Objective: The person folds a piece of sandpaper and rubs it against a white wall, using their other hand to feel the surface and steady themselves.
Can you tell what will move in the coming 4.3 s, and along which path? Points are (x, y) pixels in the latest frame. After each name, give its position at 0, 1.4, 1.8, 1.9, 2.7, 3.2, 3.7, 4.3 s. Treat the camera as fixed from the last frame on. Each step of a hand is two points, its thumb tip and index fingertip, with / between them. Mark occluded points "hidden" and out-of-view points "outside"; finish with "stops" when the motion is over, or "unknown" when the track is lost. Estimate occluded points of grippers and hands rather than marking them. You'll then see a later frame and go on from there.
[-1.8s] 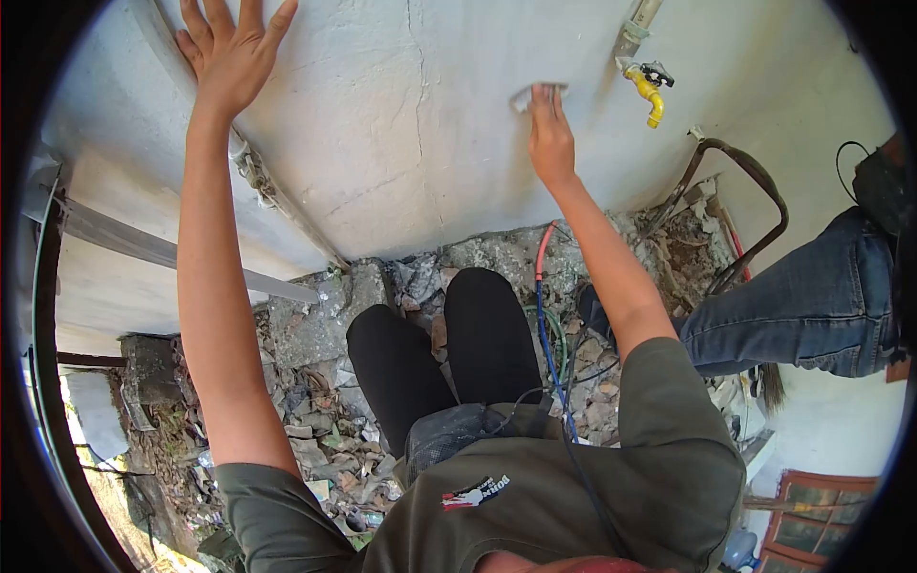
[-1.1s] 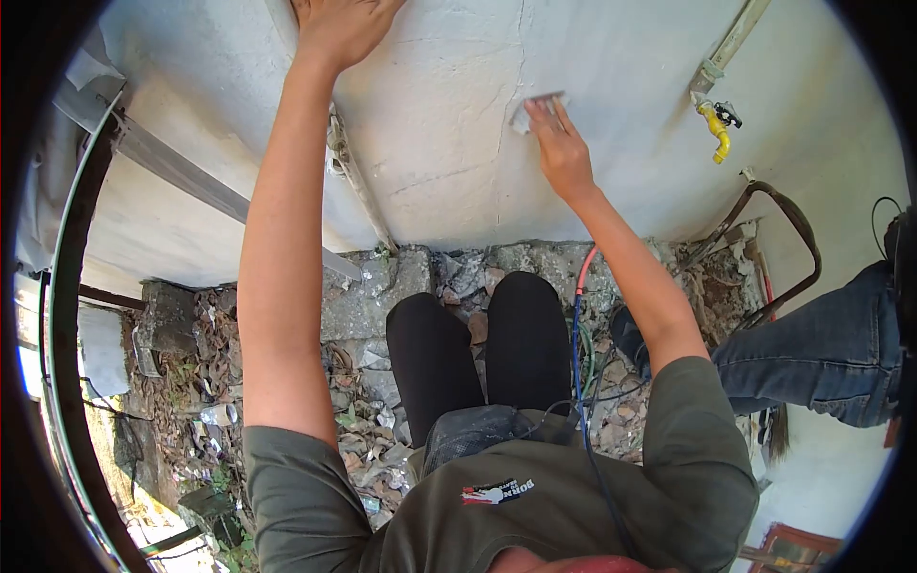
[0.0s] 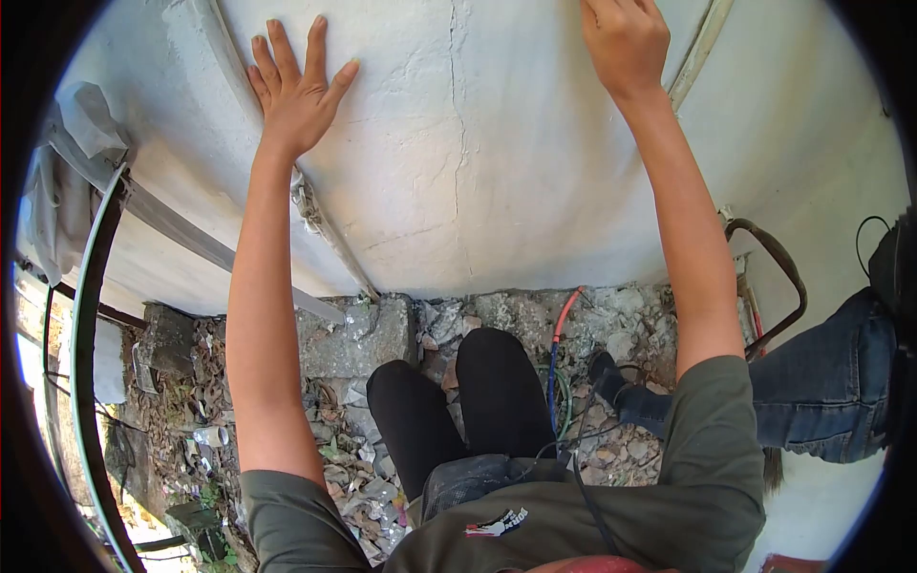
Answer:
folded gray sandpaper: hidden hidden hidden hidden hidden outside (536, 16) outside
right hand: outside (564, 10)/outside unknown

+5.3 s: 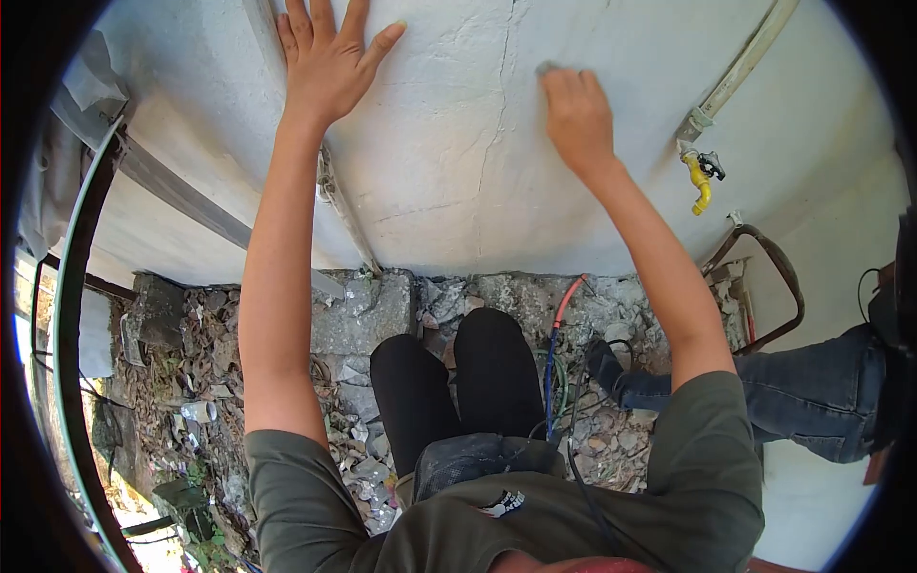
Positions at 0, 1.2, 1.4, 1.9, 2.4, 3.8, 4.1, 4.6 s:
folded gray sandpaper: (546, 70) (565, 120) (567, 126) (626, 56) (618, 74) hidden outside outside
right hand: (558, 74)/(553, 69) (582, 69)/(587, 66) (566, 133)/(571, 131) (625, 62)/(631, 51) (630, 92)/(631, 75) outside outside outside

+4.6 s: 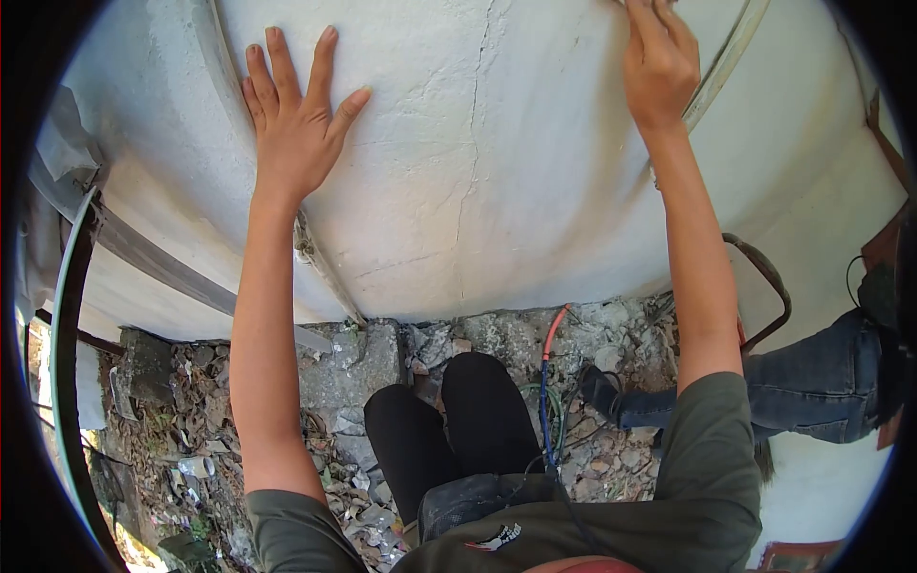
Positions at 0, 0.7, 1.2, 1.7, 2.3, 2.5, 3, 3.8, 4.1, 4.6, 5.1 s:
folded gray sandpaper: (640, 3) hidden hidden hidden outside outside outside outside (627, 23) (620, 20) (606, 63)
right hand: (644, 11)/outside outside outside outside (664, 10)/outside (678, 25)/outside outside (690, 5)/outside (648, 41)/(631, 4) (627, 51)/(613, 16) (608, 91)/(598, 59)

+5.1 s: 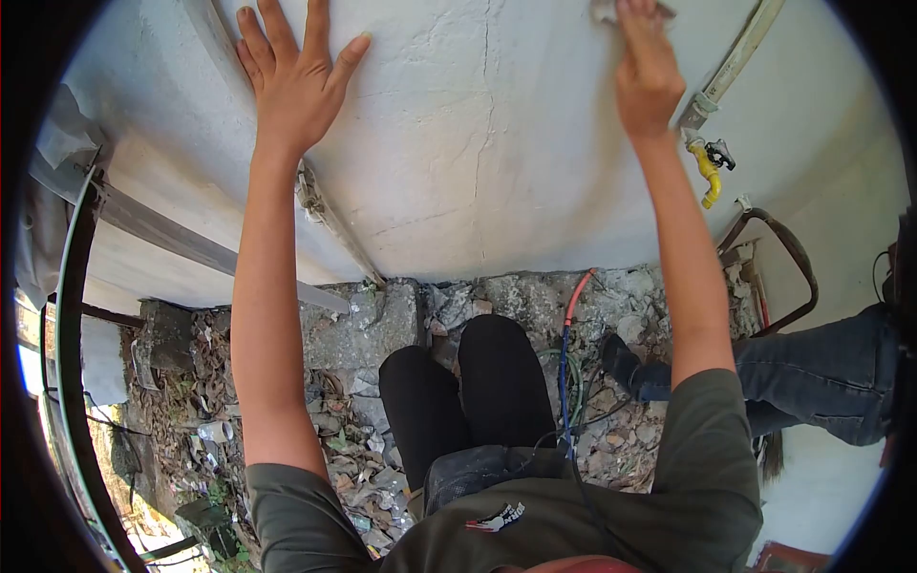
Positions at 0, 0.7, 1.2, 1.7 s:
folded gray sandpaper: (630, 10) (570, 47) hidden hidden
right hand: (635, 40)/(622, 5) (594, 62)/(570, 30) outside unknown

